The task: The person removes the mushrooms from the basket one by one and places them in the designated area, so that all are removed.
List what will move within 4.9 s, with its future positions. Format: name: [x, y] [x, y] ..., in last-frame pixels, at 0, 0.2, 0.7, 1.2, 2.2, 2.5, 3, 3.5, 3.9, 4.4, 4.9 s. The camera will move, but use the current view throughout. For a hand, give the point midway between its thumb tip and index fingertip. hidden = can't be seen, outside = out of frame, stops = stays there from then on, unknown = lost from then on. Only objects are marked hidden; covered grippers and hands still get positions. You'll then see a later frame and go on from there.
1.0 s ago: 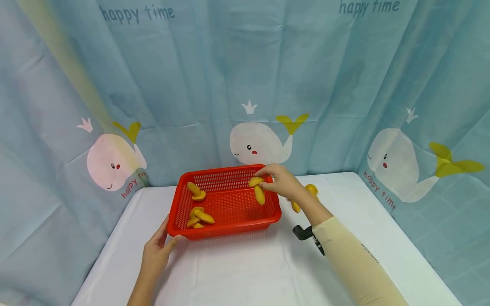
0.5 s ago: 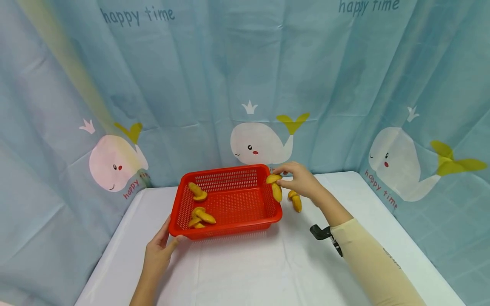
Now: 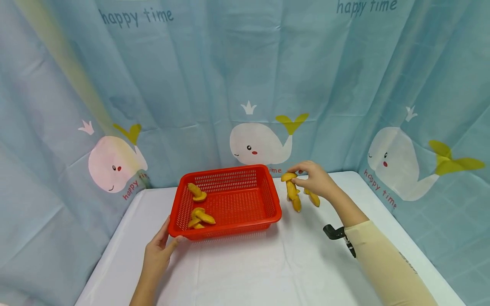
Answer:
yellow mushroom: [290, 184] [296, 184] [309, 183] [319, 182] [330, 185] [330, 187] [330, 189] [330, 190] stops
right hand: [286, 178] [291, 177] [305, 176] [315, 175] [327, 178] [327, 181] [328, 183] [328, 185] [329, 186] [328, 187] [325, 180]

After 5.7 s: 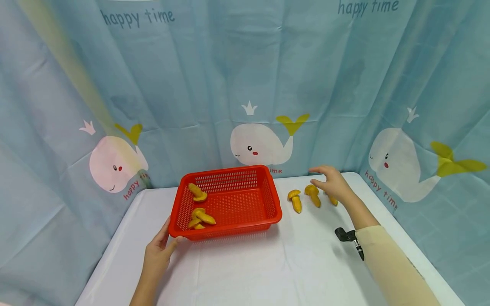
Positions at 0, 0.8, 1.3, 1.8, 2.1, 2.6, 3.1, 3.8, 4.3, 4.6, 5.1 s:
right hand: [307, 177] [279, 182] [258, 186] [242, 189] [231, 193] [212, 198] [196, 203] [186, 214] [187, 221] [188, 224] [188, 225]

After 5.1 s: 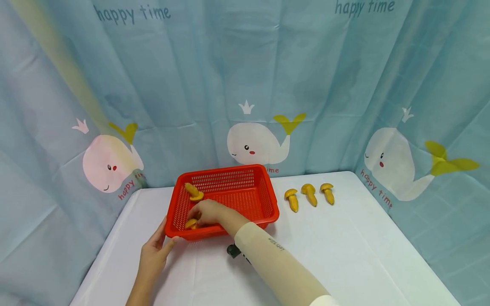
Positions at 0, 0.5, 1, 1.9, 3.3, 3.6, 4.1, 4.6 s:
yellow mushroom: [192, 224] [191, 225] [195, 217] [217, 210] [266, 217] [272, 216] [281, 213] [292, 211]
right hand: [185, 225] [184, 223] [185, 212] [212, 201] [263, 210] [269, 209] [278, 205] [289, 203]

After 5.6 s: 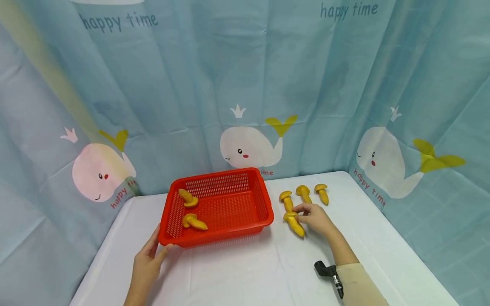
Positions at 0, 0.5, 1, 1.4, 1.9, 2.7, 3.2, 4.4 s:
right hand: [290, 216] [294, 221] [294, 219] [291, 210] [271, 202] [218, 200] [188, 202] [178, 215]

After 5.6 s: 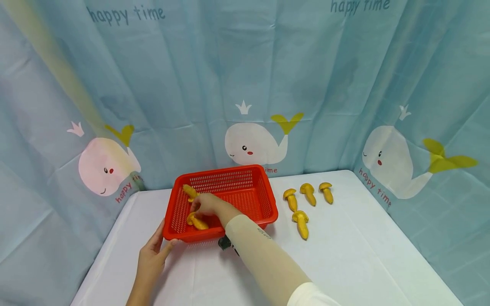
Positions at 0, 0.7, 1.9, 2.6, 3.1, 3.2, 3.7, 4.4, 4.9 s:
yellow mushroom: [197, 221] [191, 216] [209, 205] [229, 207] [251, 210] [255, 211] [270, 214] [287, 218] [299, 213]
right hand: [187, 216] [183, 209] [202, 196] [222, 197] [245, 200] [249, 201] [265, 205] [283, 208] [295, 203]

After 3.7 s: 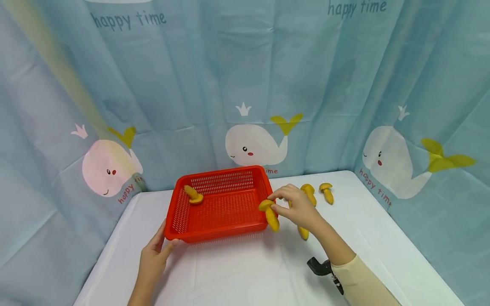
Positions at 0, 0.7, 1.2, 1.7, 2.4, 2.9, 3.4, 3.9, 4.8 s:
yellow mushroom: [269, 213] [287, 217] [298, 212] [308, 210] [317, 214] [319, 216] stops
right hand: [265, 204] [283, 208] [295, 203] [306, 202] [314, 205] [316, 207] stops

